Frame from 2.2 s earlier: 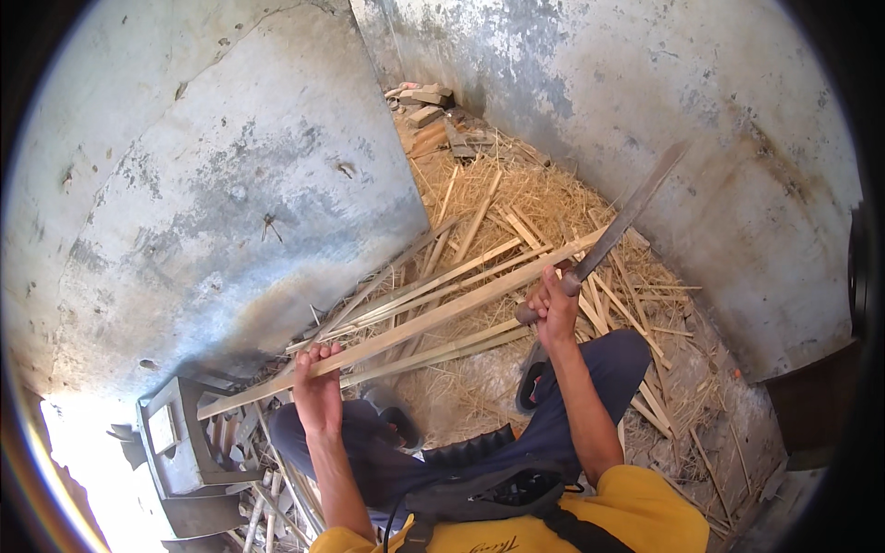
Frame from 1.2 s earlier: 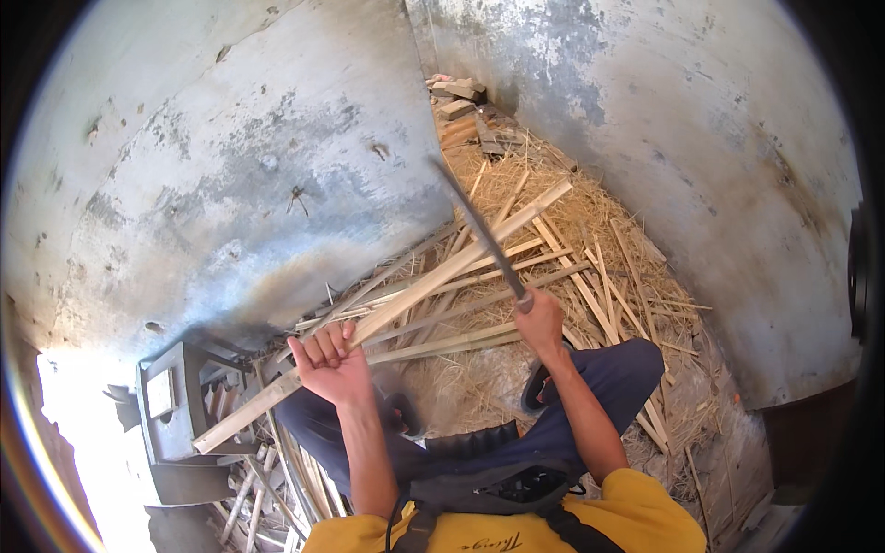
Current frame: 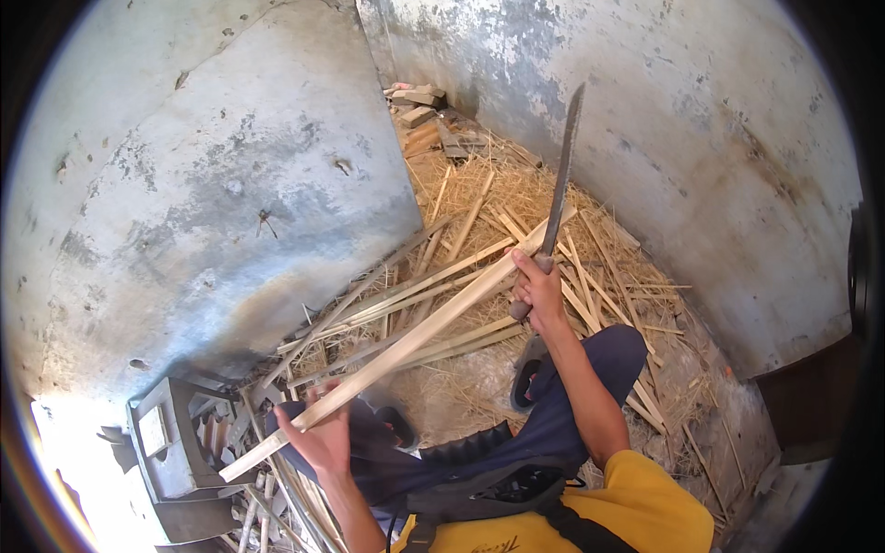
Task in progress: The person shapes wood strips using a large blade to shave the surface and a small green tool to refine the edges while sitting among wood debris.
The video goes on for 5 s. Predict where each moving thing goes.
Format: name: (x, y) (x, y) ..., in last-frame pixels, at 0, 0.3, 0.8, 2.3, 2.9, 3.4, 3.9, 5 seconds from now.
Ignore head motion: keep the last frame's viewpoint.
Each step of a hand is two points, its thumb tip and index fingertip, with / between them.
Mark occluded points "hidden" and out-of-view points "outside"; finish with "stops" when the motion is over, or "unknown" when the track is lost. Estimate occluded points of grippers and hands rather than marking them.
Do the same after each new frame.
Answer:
long flat bamboo strip: (408, 344) (407, 345) (408, 341) (389, 394) (409, 356) (410, 362) (411, 364) (426, 373)
machete with long dark blade: (557, 207) (556, 205) (475, 214) (557, 206) (412, 329) (466, 253) (451, 270) (435, 304)
left hand: (281, 403)/(325, 395) (418, 425)/(401, 393) (394, 365)/(394, 379) (376, 413)/(372, 425) (397, 396)/(395, 399) (394, 405)/(386, 407) (396, 408)/(385, 407) (406, 410)/(397, 416)
right hand: (518, 252)/(508, 255) (516, 248)/(507, 251) (518, 291)/(526, 298) (555, 267)/(564, 278) (502, 345)/(500, 333) (521, 318)/(517, 309) (520, 318)/(520, 310) (526, 316)/(526, 312)

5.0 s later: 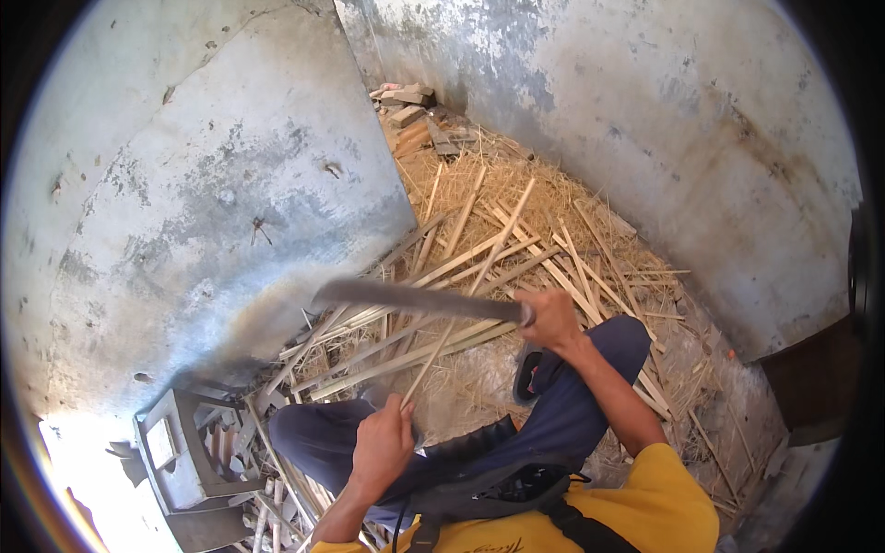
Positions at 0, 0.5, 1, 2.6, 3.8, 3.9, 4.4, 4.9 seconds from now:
machete with long dark blade: (431, 301) (475, 231) (424, 320) (440, 274) (442, 255) (429, 279) (435, 266) (410, 311)
left hand: (406, 408)/(398, 414) (401, 418)/(396, 422) (400, 419)/(398, 422) (392, 410)/(400, 432) (400, 410)/(402, 440) (403, 411)/(404, 440) (408, 416)/(399, 431) (411, 418)/(407, 421)
right hand: (523, 310)/(522, 305) (531, 296)/(531, 290) (520, 305)/(513, 297) (517, 306)/(517, 300) (517, 308)/(516, 300) (516, 313)/(515, 305) (516, 311)/(518, 303) (502, 329)/(505, 321)

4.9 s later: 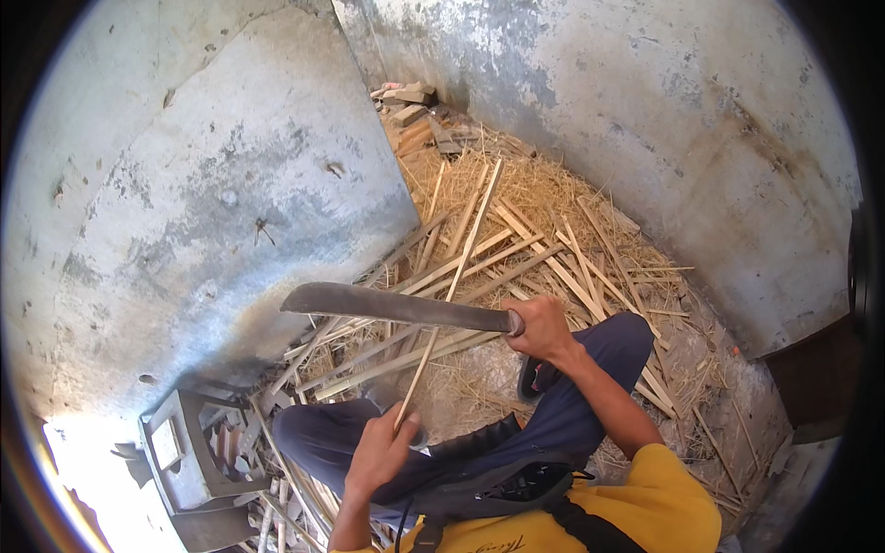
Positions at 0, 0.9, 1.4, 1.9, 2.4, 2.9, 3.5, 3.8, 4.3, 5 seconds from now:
long flat bamboo strip: (423, 362) (413, 374) (419, 367) (420, 371) (427, 368) (424, 379) (118, 367) (263, 315) (376, 342) (423, 327)
machete with long dark blade: (412, 310) (451, 256) (438, 263) (469, 224) (424, 306) (510, 192) (548, 200) (522, 216) (593, 216) (621, 200)
left hand: (413, 416)/(410, 420) (411, 418)/(408, 427) (412, 414)/(406, 427) (410, 421)/(412, 435) (412, 412)/(414, 435) (408, 420)/(410, 440) (51, 391)/(63, 369) (157, 385)/(185, 396) (253, 366)/(282, 386) (388, 367)/(355, 347)
right hand: (505, 326)/(507, 319) (515, 304)/(514, 297) (511, 309)/(510, 299) (519, 295)/(514, 283) (514, 312)/(512, 307) (536, 277)/(542, 279) (528, 272)/(525, 278) (500, 279)/(482, 272) (545, 236)/(530, 223) (570, 219)/(556, 208)

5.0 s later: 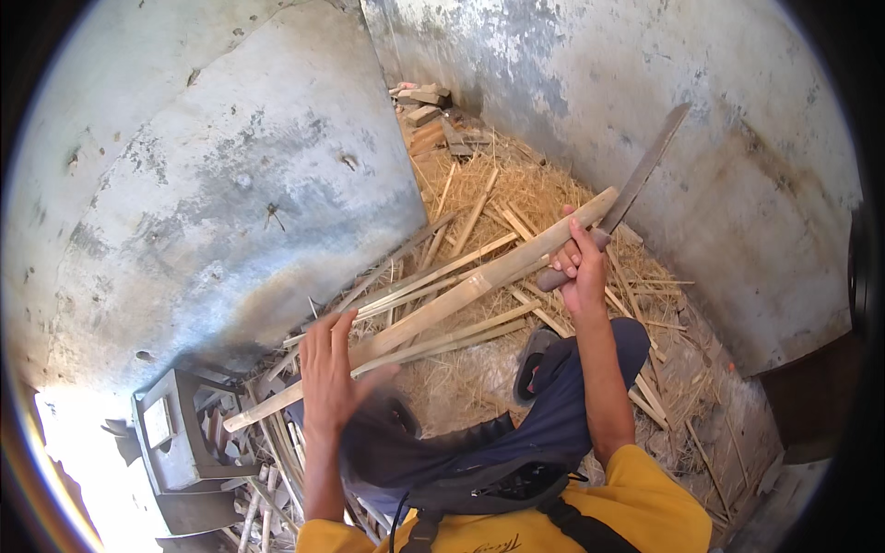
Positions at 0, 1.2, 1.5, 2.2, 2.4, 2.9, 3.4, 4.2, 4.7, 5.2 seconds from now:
long flat bamboo strip: (426, 317) (439, 309) (436, 315) (444, 323) (451, 314) (444, 311) (448, 318) (450, 317) (453, 319) (457, 347)
machete with long dark blade: (622, 205) (434, 246) (471, 213) (523, 192) (424, 296) (446, 252) (461, 248) (459, 246) (442, 274) (540, 315)
left hand: (389, 355)/(357, 332) (412, 373)/(408, 389) (409, 378)/(405, 395) (402, 393)/(417, 418) (414, 385)/(425, 407) (413, 384)/(418, 401) (417, 385)/(420, 401) (413, 394)/(414, 411) (412, 397)/(414, 414) (408, 424)/(408, 440)
right hand: (573, 221)/(560, 210) (513, 306)/(509, 294) (534, 277)/(531, 270) (553, 275)/(555, 271) (519, 320)/(517, 312) (519, 314)/(513, 300) (527, 299)/(521, 288) (541, 296)/(533, 282) (541, 284)/(536, 274) (597, 224)/(597, 227)

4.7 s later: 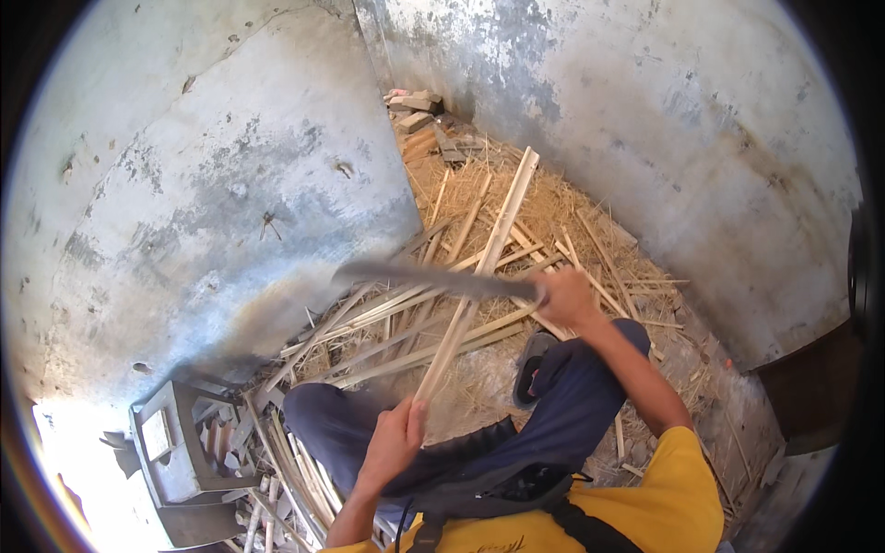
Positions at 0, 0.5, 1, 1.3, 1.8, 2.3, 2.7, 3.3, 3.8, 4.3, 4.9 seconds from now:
long flat bamboo strip: (458, 325) (462, 352) (432, 330) (430, 325) (424, 315) (420, 323) (424, 346) (407, 340) (428, 351) (432, 346) (424, 336)
machete with long dark blade: (445, 281) (542, 320) (604, 345) (630, 355) (677, 458) hidden hidden hidden hidden hidden hidden
green utility knife: hidden hidden hidden hidden (597, 399) (597, 399) (597, 399) (597, 399) (597, 399) (587, 395) (639, 391)
left hand: (418, 403)/(419, 419) (415, 429)/(414, 446) (386, 415)/(395, 440) (389, 403)/(397, 427) (375, 391)/(382, 413) (384, 395)/(387, 414) (387, 403)/(388, 423) (377, 405)/(378, 424) (395, 407)/(396, 429) (399, 408)/(400, 431) (388, 405)/(392, 428)
right hand: (544, 289)/(538, 279) (597, 229)/(597, 232) (623, 343)/(623, 351) (609, 388)/(608, 391) (644, 452)/(642, 455) (647, 484)/(644, 485) (632, 457)/(636, 457) (571, 412)/(578, 402) (570, 415)/(581, 402) (579, 413)/(583, 404) (618, 387)/(620, 389)

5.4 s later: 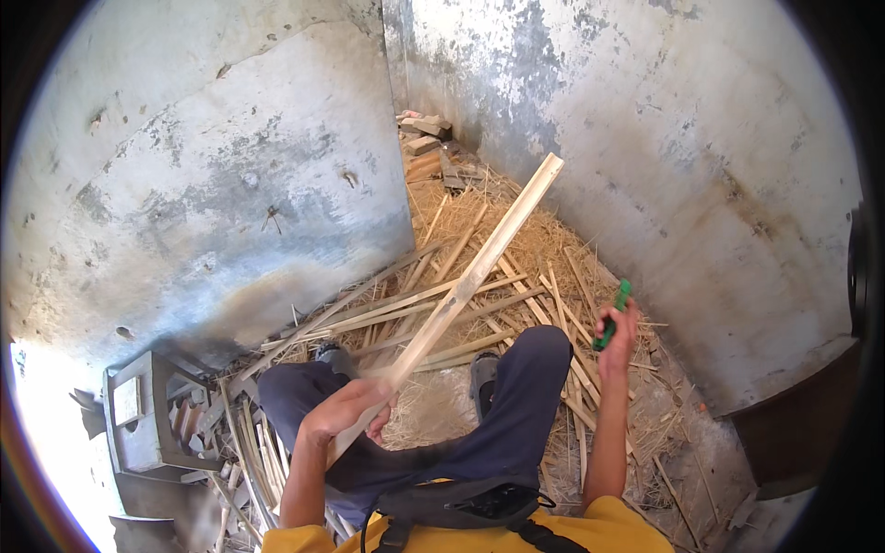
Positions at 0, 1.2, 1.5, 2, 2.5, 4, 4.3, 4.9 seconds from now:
long flat bamboo strip: (431, 332) (408, 308) (392, 302) (387, 281) (386, 285) (380, 293) stops
green utility knife: (613, 315) (464, 212) (451, 216) (444, 251) (422, 275) (428, 271) (422, 282) (420, 275)
left hand: (390, 384)/(395, 405) (416, 324)/(404, 298) (400, 301)/(410, 289) (373, 281)/(413, 293) (393, 299)/(395, 297) (392, 305)/(389, 306) (392, 306)/(391, 310) (396, 304)/(395, 302)
right hand: (614, 308)/(619, 297) (440, 222)/(442, 221) (452, 218)/(449, 217) (436, 254)/(439, 241) (421, 282)/(420, 263) (426, 277)/(426, 261) (421, 290)/(419, 270) (415, 286)/(423, 271)

